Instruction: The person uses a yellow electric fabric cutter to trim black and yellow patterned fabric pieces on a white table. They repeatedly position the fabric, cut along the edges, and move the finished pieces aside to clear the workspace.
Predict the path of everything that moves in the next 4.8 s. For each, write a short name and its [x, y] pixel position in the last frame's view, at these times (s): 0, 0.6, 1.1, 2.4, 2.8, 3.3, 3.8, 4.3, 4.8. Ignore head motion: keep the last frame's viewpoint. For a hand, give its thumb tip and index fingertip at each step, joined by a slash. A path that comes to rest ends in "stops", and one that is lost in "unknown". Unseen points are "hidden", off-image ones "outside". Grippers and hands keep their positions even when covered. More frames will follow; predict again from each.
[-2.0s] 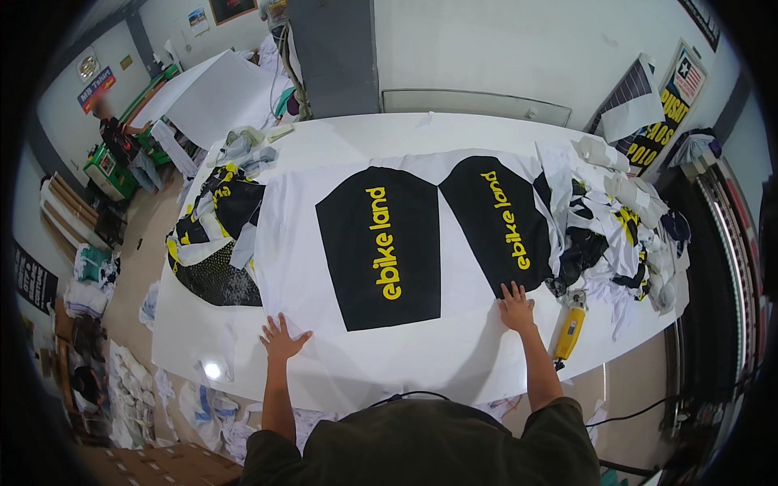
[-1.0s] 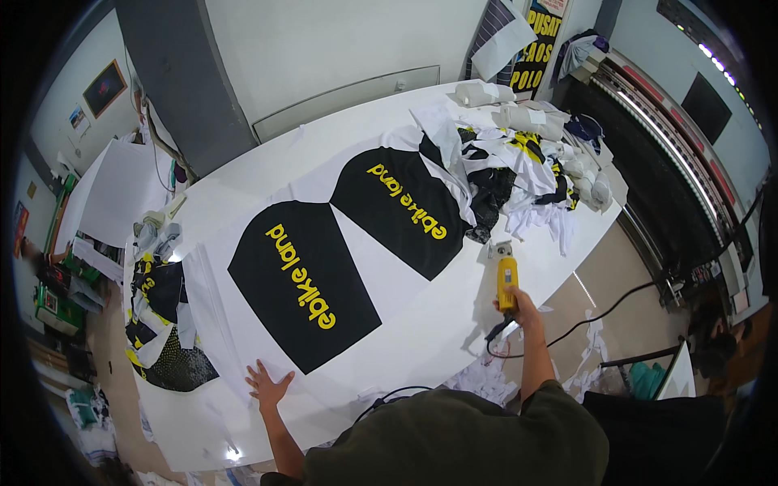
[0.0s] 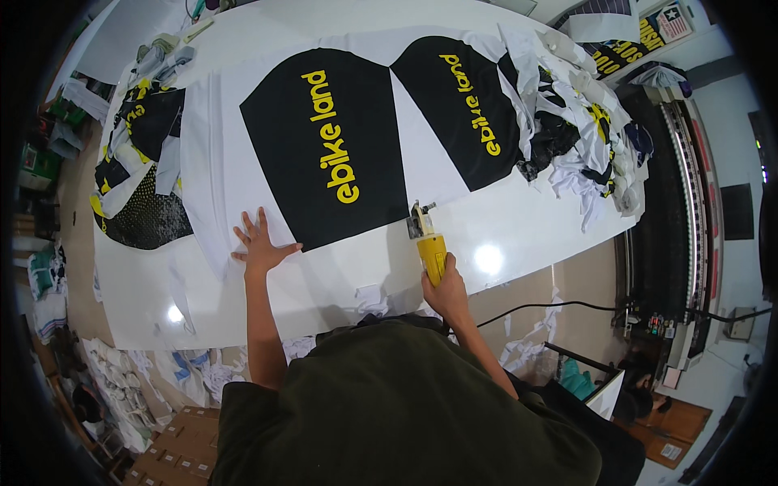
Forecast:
yellow electric fabric cutter: [430, 252] [427, 223] [421, 170] [406, 70] [402, 34] [474, 144] [436, 249] [427, 236] [414, 214]
black 'ebike land' sleeve panel: [328, 145] [327, 145] [328, 143] [327, 142] [322, 154] [300, 179] [298, 218] stops
right hand: [427, 275]/[448, 256] [422, 246]/[443, 231] [416, 192]/[436, 178] [401, 87]/[421, 80] [399, 47]/[417, 41] [472, 164]/[484, 148] [441, 274]/[455, 245] [432, 258]/[447, 230] [416, 237]/[433, 212]

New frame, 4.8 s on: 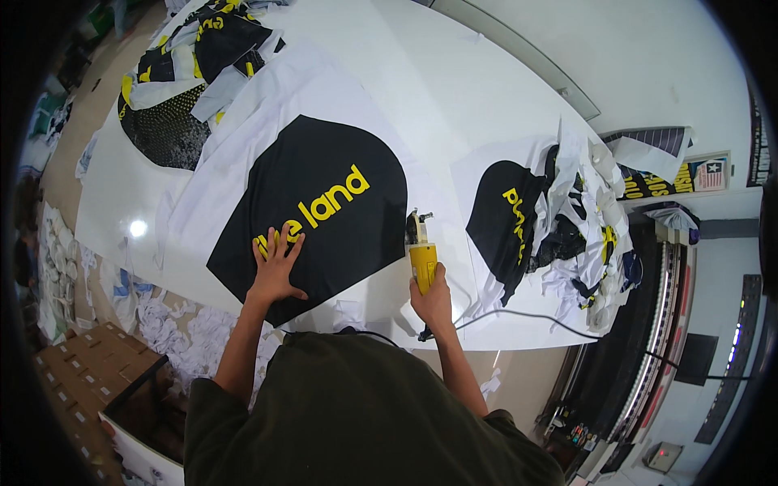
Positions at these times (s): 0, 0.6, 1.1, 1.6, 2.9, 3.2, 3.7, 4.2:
yellow electric fabric cutter: [422, 259] [429, 214] [428, 187] [420, 164] [387, 125] [373, 118] [350, 113] [332, 110]
right hand: [415, 281]/[438, 264] [424, 235]/[444, 218] [428, 210]/[444, 188] [427, 187]/[436, 162] [404, 142]/[399, 115] [390, 134]/[383, 108] [365, 129]/[359, 103] [347, 125]/[344, 99]

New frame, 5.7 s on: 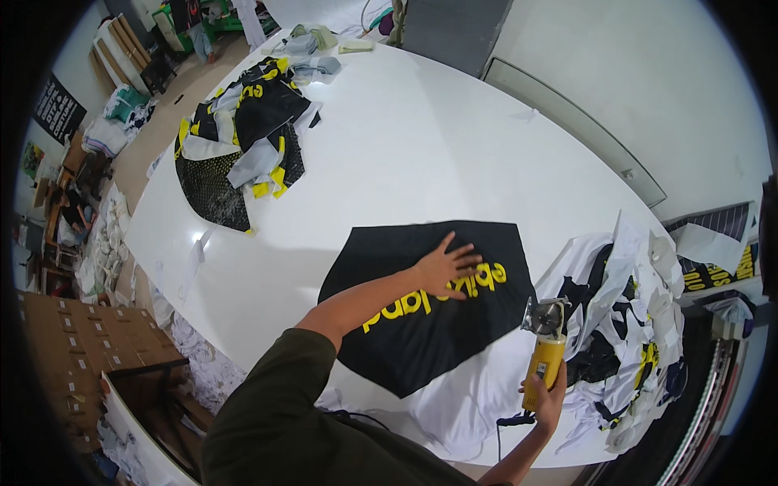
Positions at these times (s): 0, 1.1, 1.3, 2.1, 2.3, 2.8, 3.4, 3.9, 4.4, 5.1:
yellow electric fabric cutter: [545, 361] [424, 392] [436, 342] [445, 427] [440, 439] [413, 432] [401, 409] [400, 391] [392, 357] [375, 288]
black 'ebike land' sleeve panel: [425, 298] [277, 289] [270, 298] [272, 309] [277, 315] [268, 329] [272, 333] [268, 331] [264, 326] [264, 319]
left hand: [460, 292]/[475, 262] [306, 353]/[297, 293] [300, 276]/[284, 240] [279, 283]/[261, 258] [283, 302]/[261, 277] [322, 353]/[304, 306] [335, 388]/[329, 337] [337, 389]/[331, 338] stops
right hand: [536, 378]/[549, 358] [417, 411]/[442, 394] [421, 361]/[448, 350] [427, 433]/[450, 434] [422, 447]/[445, 447] [402, 450]/[430, 438] [395, 426]/[418, 409] [395, 409]/[420, 390] [387, 378]/[413, 357] [373, 311]/[394, 289]

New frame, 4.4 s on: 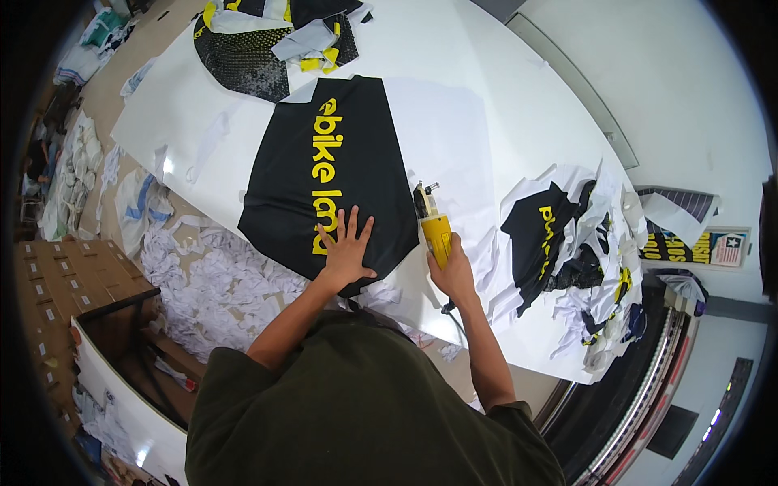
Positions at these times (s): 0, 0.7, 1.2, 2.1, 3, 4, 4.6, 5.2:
yellow electric fabric cutter: [436, 233] [420, 163] [408, 116] [443, 155] [477, 347] [505, 377] [515, 322] [517, 305]
black 'ebike land' sleeve panel: [331, 182] [326, 179] [323, 175] [317, 168] [200, 128] stops
black 'ebike land' sleeve panel: [537, 239] [537, 239] [537, 239] [537, 239] [537, 239] [541, 240] [486, 141] [470, 146]
black 'ebike land' sleeve panel: hidden hidden hidden hidden [582, 197] [582, 197] [561, 172] [542, 168]
right hand: [432, 254]/[455, 234] [421, 186]/[441, 169] [410, 140]/[429, 126] [442, 172]/[460, 162] [464, 354]/[476, 354] [499, 376]/[500, 378] [506, 325]/[505, 324] [510, 307]/[505, 312]

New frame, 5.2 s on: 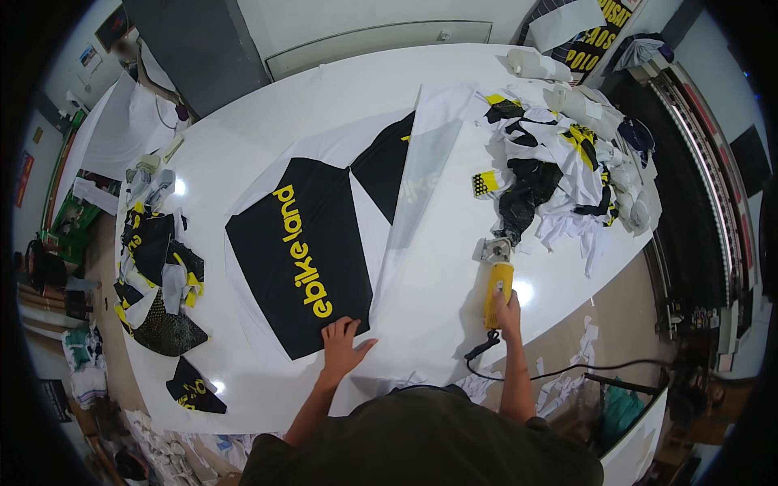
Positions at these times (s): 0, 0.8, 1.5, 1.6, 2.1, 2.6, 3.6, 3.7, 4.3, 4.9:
yellow electric fabric cutter: [498, 287] [504, 297] [504, 297] [504, 297] [504, 297] [504, 297] [497, 306] [493, 311] [334, 377] [295, 349]
black 'ebike land' sleeve panel: [301, 253] [296, 277] [126, 357] [135, 281] [75, 276] [209, 253] [242, 261] [242, 261] [232, 270] [230, 269]
black 'ebike land' sleeve panel: [390, 166] [391, 196] [318, 351] [330, 299] [449, 91] [376, 163] [350, 168] stops
left hand: [363, 334]/[354, 319] [324, 314]/[321, 314] [114, 314]/[104, 302] [114, 284]/[104, 271] [71, 273]/[63, 260] [177, 336]/[174, 325] [256, 345]/[234, 338] [257, 344]/[235, 338] [276, 338]/[239, 313] unknown
right hand: [497, 292]/[501, 294] [393, 315]/[386, 300] [445, 344]/[438, 321] [451, 214]/[450, 194] [638, 126]/[635, 97] [531, 184]/[523, 172] [498, 292]/[501, 296] [498, 296]/[500, 300] [374, 374]/[390, 355] [346, 349]/[360, 330]

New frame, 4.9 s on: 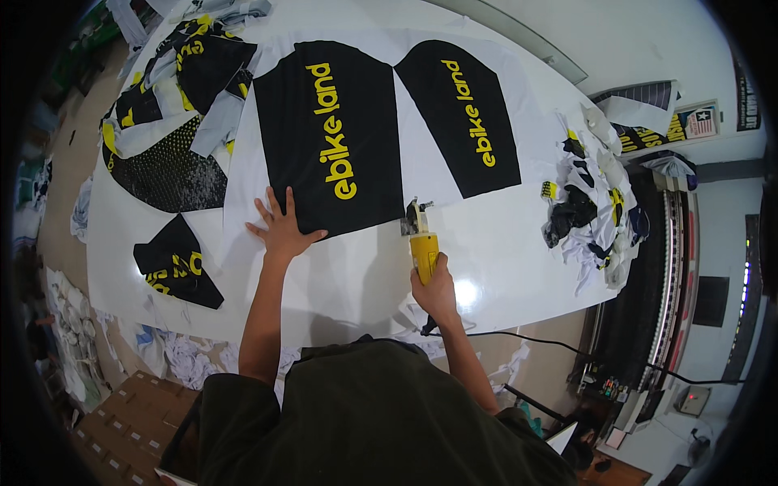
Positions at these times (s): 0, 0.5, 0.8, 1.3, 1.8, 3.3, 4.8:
yellow electric fabric cutter: [423, 252] [419, 203] [416, 162] [412, 106] [408, 74] [540, 272] [471, 276]
black 'ebike land' sleeve panel: [330, 135] [331, 135] [331, 135] [330, 133] [331, 134] [317, 182] hidden
right hand: [416, 271]/[437, 257] [415, 228]/[434, 217] [413, 188]/[432, 179] [407, 132]/[428, 124] [404, 98]/[425, 92] [524, 278]/[530, 271] [457, 290]/[473, 270]

